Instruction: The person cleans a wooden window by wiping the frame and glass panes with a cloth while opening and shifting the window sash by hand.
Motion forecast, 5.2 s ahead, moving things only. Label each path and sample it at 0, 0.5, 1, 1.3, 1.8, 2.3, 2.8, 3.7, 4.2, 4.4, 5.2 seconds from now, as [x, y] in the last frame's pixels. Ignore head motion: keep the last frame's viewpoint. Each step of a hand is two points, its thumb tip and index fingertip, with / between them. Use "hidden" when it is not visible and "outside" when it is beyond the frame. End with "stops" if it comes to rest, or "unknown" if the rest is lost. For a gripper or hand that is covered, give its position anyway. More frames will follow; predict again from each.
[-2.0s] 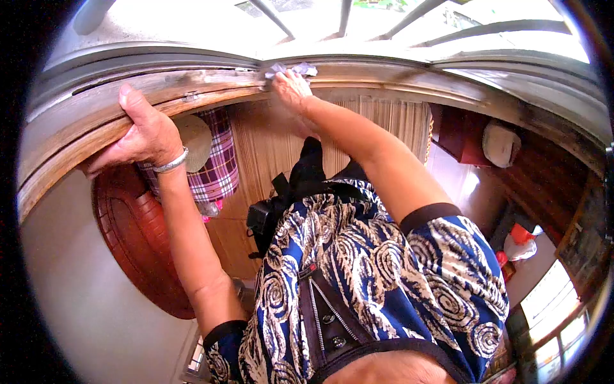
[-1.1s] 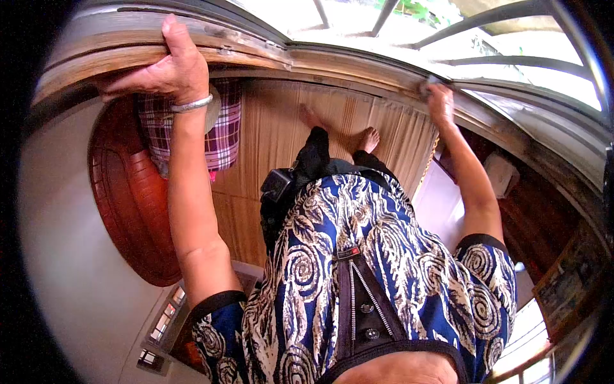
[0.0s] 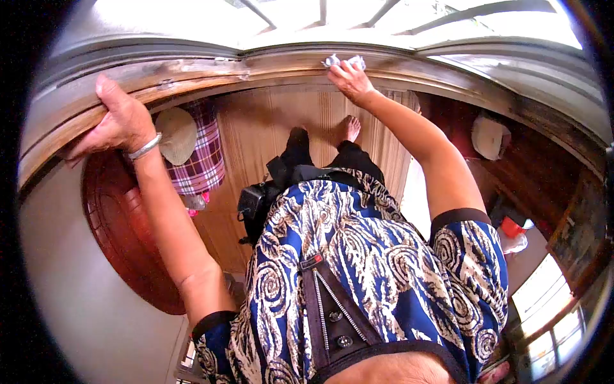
grey cleaning cloth: [343, 62] [434, 66] [426, 58] [380, 49] [367, 46] [357, 38] [353, 41] [404, 55] [400, 48] [441, 56] [380, 50]
left hand: [106, 75]/[63, 142] [91, 87]/[68, 148] [88, 89]/[68, 144] [89, 91]/[72, 144] [95, 64]/[74, 122] [100, 63]/[75, 125] [95, 76]/[74, 136] [92, 78]/[73, 141] [92, 77]/[72, 136] stops
right hand: [341, 84]/[332, 75] [434, 81]/[428, 72] [418, 63]/[417, 60] [373, 58]/[371, 54] [378, 35]/[370, 33] [384, 35]/[384, 25] [362, 48]/[360, 41] [381, 51]/[384, 46] [399, 58]/[392, 45] [445, 65]/[443, 53] [392, 60]/[387, 49]

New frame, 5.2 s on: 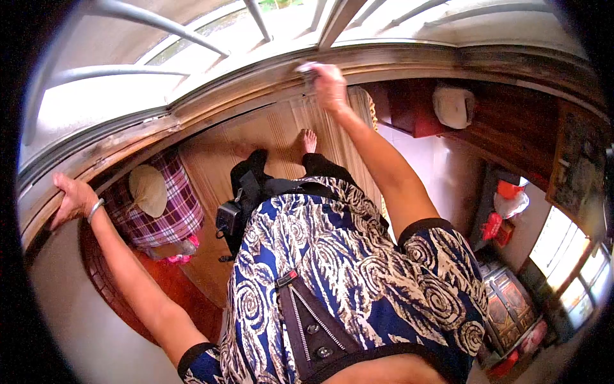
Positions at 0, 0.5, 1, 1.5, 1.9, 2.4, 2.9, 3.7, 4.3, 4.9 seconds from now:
grey cleaning cloth: [310, 72] [409, 74] [351, 69] [285, 87] [332, 84] [341, 80] [347, 46] [482, 9] [513, 72] [521, 82]
left hand: [57, 170]/[56, 226] [56, 173]/[54, 234] [59, 175]/[56, 229] [58, 170]/[57, 224] [62, 168]/[60, 212] [69, 153]/[58, 199] [67, 159]/[50, 203] [80, 119]/[67, 145] [70, 175]/[69, 208] [67, 186]/[68, 216]
right hand: [324, 77]/[317, 68] [411, 73]/[416, 65] [348, 80]/[348, 70] [284, 97]/[285, 86] [338, 84]/[334, 74] [345, 76]/[343, 62] [357, 44]/[360, 21] unknown

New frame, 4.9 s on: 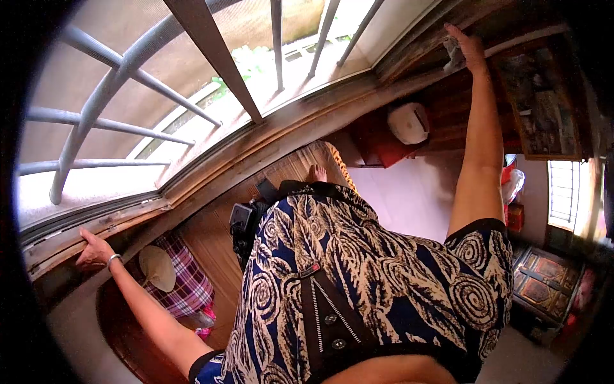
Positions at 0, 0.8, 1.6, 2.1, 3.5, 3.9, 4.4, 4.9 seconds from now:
grey cleaning cloth: [453, 56] [359, 77] [171, 135] [167, 173] hidden hidden hidden hidden
wooden window sash with glass panes: [451, 29] [396, 34] outside outside outside outside outside outside
left hand: [81, 225]/[80, 259] [72, 222]/[75, 256] [66, 218]/[70, 237] [57, 231]/[55, 257] unknown
right hand: [448, 29]/[445, 24] [341, 45]/[352, 35] [167, 146]/[171, 117] [144, 166]/[139, 142] unknown

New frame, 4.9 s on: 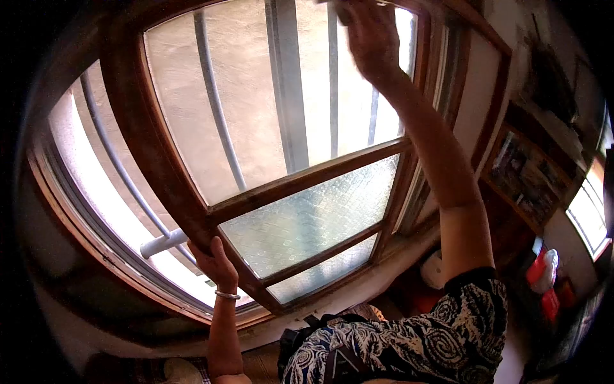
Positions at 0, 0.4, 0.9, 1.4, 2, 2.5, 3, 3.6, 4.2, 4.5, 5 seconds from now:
grey cleaning cloth: [345, 8] [407, 12] [309, 34] [272, 109] [246, 182] [392, 143] [319, 173] [333, 186] [332, 183] [273, 202] [282, 225]
wooden window sash with glass panes: [312, 180] [310, 182] [287, 194] [304, 185] [317, 178] [304, 189] [300, 189] [306, 179] [295, 183] [304, 176] [316, 166]
right hand: [350, 16]/outside [411, 15]/[412, 9] [312, 42]/[308, 23] unknown

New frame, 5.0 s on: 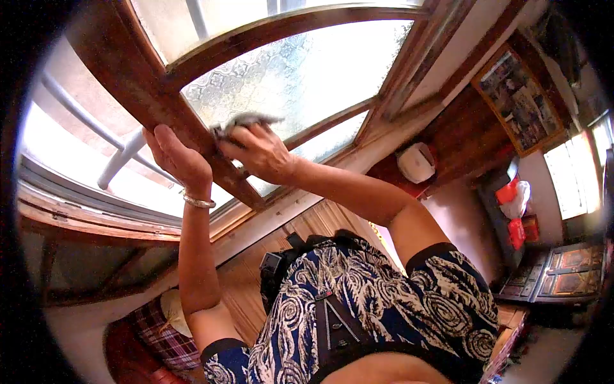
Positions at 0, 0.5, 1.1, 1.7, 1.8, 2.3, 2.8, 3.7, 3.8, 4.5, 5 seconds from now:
grey cleaning cloth: [242, 125] [322, 106] [239, 109] [318, 62] [361, 44] [203, 143] [299, 142] [290, 144] [255, 167] [311, 133] [367, 48]
wooden window sash with glass panes: [293, 34] [267, 45] [231, 59] [229, 74] [228, 83] [252, 84] [237, 83] [250, 104] [243, 106] [238, 67] [236, 69]
left hand: [160, 128]/[159, 113] [138, 162]/[132, 149] [119, 184]/[118, 168] [120, 187]/[117, 172] [123, 186]/[124, 178] [132, 181]/[131, 178] [126, 190]/[131, 187] [125, 181]/[126, 175] [123, 180]/[126, 171] [121, 185]/[129, 175] [128, 183]/[127, 181]
right hand: [238, 155]/[224, 148] [315, 115]/[313, 108] [234, 122]/[225, 120] [316, 73]/[321, 58] [352, 48]/[365, 30] [192, 174]/[182, 168] [295, 154]/[291, 147] [285, 157]/[279, 151] [255, 181]/[246, 176] [307, 147]/[304, 139] [369, 47]/[369, 37]

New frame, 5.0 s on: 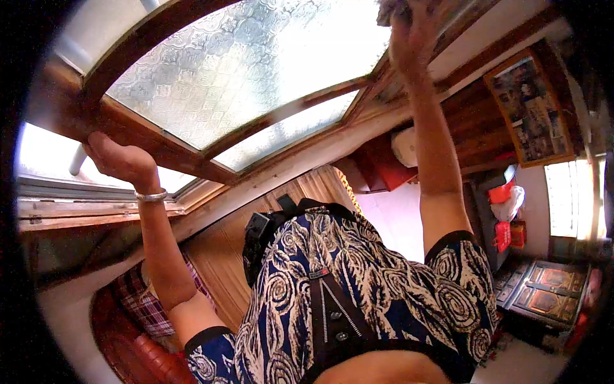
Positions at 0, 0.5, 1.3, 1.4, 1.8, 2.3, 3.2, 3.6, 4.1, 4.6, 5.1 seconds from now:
grey cleaning cloth: [393, 12] [331, 72] [383, 42] [418, 17] hidden hidden [365, 106] [380, 80] [369, 87] [281, 124] [209, 146]
wooden window sash with glass panes: [245, 12] [243, 18] outside outside [263, 1] [248, 8] [216, 23] [205, 62] [205, 55] [193, 37] outside
left hand: [104, 132]/[105, 131] [98, 137]/[106, 133] [96, 139]/[98, 127] [97, 141]/[87, 128] unknown
right hand: [396, 11]/[398, 2] [329, 75]/[334, 64] [378, 46]/[382, 37] [408, 23]/[419, 14] unknown

